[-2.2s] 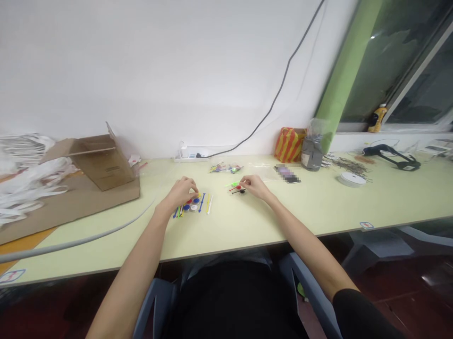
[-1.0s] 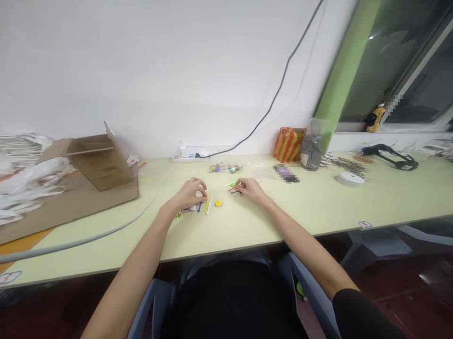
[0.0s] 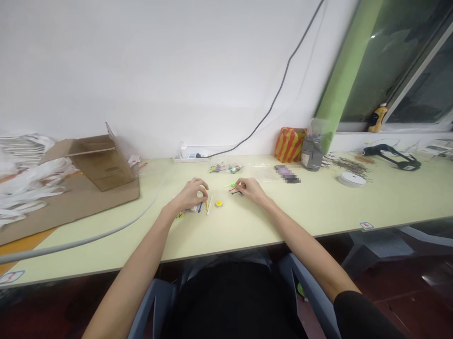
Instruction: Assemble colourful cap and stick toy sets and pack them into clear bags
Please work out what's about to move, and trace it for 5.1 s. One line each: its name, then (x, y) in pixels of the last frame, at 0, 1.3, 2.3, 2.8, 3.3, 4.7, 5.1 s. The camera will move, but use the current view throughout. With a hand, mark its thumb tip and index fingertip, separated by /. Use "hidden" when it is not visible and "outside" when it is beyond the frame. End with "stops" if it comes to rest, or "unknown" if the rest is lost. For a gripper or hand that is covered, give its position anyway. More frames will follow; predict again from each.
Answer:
yellow stick: (207, 204) (219, 196) (220, 190) (221, 193) (220, 196) (219, 201) (220, 201)
left hand: (208, 198)/(206, 200) (219, 193)/(218, 194) (215, 189)/(215, 189) (218, 194)/(214, 197) (216, 194)/(212, 201) (215, 202)/(208, 205) (215, 200)/(208, 205)
right hand: (236, 186)/(236, 188) (220, 198)/(217, 193) (224, 188)/(231, 198) (224, 188)/(232, 197) (223, 194)/(232, 201) (224, 201)/(233, 206) (222, 201)/(233, 206)

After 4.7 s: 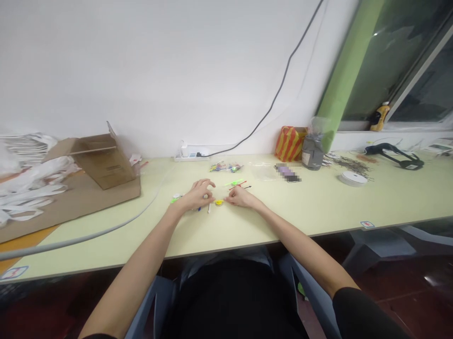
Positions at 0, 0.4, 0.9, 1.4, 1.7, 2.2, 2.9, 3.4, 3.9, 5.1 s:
yellow round cap: (219, 202) (219, 202) (219, 202) (219, 202) (219, 202) (217, 202) (241, 199) (246, 197) stops
yellow stick: (219, 200) (220, 199) (220, 196) (219, 200) (219, 199) (217, 199) (236, 197) (242, 195) stops
white round cap: hidden hidden hidden hidden hidden hidden (193, 206) (193, 206) (194, 205) (221, 203)
white stick: (209, 208) (209, 208) (209, 208) (209, 208) (209, 208) (209, 208) (209, 208) (209, 208) (209, 208) (212, 198)
left hand: (215, 200)/(208, 203) (215, 199)/(208, 203) (215, 193)/(209, 200) (214, 200)/(208, 204) (214, 198)/(208, 203) (215, 193)/(213, 200) (207, 186)/(207, 190) (195, 209)/(194, 205) (196, 207)/(193, 206) (212, 196)/(207, 199)
right hand: (224, 199)/(233, 205) (222, 200)/(233, 205) (223, 195)/(235, 199) (224, 202)/(234, 204) (224, 199)/(228, 203) (218, 204)/(219, 203) (245, 201)/(243, 199) (243, 194)/(245, 191) (243, 184)/(246, 185) (240, 183)/(241, 183)

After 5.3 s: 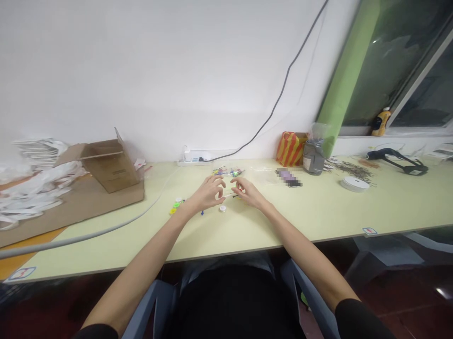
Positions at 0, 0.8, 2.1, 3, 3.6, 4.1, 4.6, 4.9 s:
white stick: (224, 195) (224, 197) (223, 206) (224, 205) (221, 202) stops
right hand: (233, 189)/(231, 185) (227, 196)/(229, 201) (228, 206)/(235, 209) (229, 207)/(236, 209) (227, 203)/(234, 208) (228, 201)/(236, 207) (230, 202)/(237, 208) (232, 205)/(237, 209)

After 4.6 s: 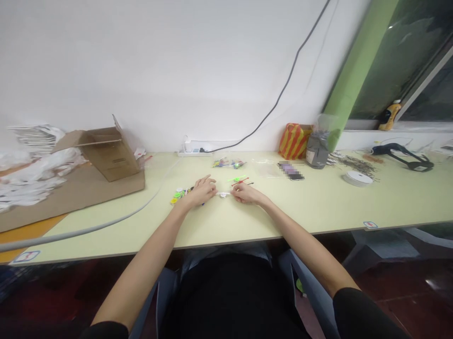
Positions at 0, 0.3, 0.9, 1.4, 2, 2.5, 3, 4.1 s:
white round cap: (223, 195) (223, 195) (223, 195) (233, 178) (241, 169) (235, 166) (230, 175) (230, 175)
white stick: (224, 192) (224, 192) (223, 192) (234, 177) (242, 169) (237, 166) hidden (230, 176)
blue round cap: hidden hidden hidden hidden hidden hidden (197, 194) (207, 189)
blue stick: (202, 198) (202, 198) (202, 198) (202, 198) (202, 198) (202, 198) (202, 198) (198, 209)
left hand: (216, 191)/(214, 195) (216, 191)/(214, 195) (216, 188)/(217, 193) (217, 181)/(220, 184) (216, 187)/(220, 186) (201, 181)/(207, 180) (197, 197)/(198, 195) (207, 190)/(204, 191)
right hand: (231, 193)/(238, 199) (232, 196)/(237, 200) (230, 194)/(238, 198) (241, 170)/(245, 180) (251, 170)/(247, 176) (243, 164)/(243, 169) (229, 170)/(229, 171) (203, 210)/(205, 210)

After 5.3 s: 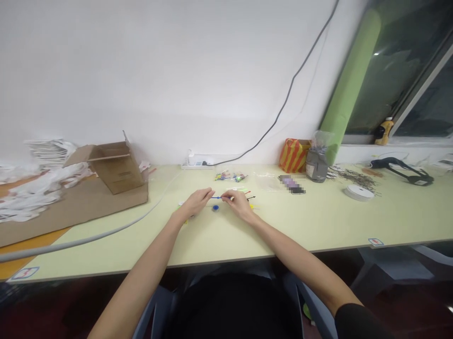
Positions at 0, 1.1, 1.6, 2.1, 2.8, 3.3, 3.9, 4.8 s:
blue stick: (217, 198) (217, 204) (217, 204) (217, 205) stops
left hand: (215, 192)/(208, 200) (214, 201)/(211, 206) (213, 200)/(212, 205) (214, 202)/(210, 206) stops
right hand: (224, 198)/(221, 199) (224, 205)/(221, 203) (223, 204)/(222, 201) (224, 206)/(222, 208) (224, 204)/(231, 211) (225, 205)/(230, 212) (225, 206)/(232, 211) (225, 211)/(230, 213)

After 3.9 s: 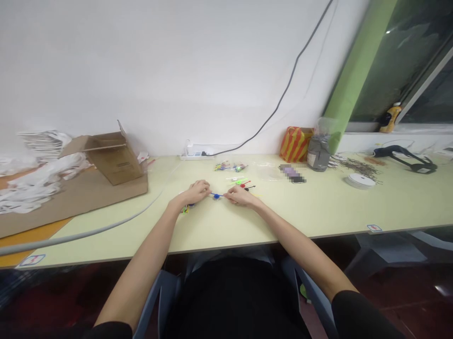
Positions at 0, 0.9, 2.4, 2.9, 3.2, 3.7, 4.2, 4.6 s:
small clear plastic bag: hidden hidden hidden (264, 170) (264, 170) (265, 171) (211, 166) (221, 174)
left hand: (211, 191)/(209, 194) (212, 194)/(209, 197) (212, 188)/(210, 193) (214, 187)/(214, 192) (215, 189)/(214, 195) (218, 191)/(219, 193) (227, 191)/(221, 170) (214, 181)/(222, 172)
right hand: (224, 196)/(231, 201) (224, 200)/(229, 203) (221, 194)/(231, 196) (236, 175)/(234, 177) (261, 163)/(257, 162) (266, 177)/(264, 176) (223, 187)/(212, 175) (232, 188)/(219, 178)

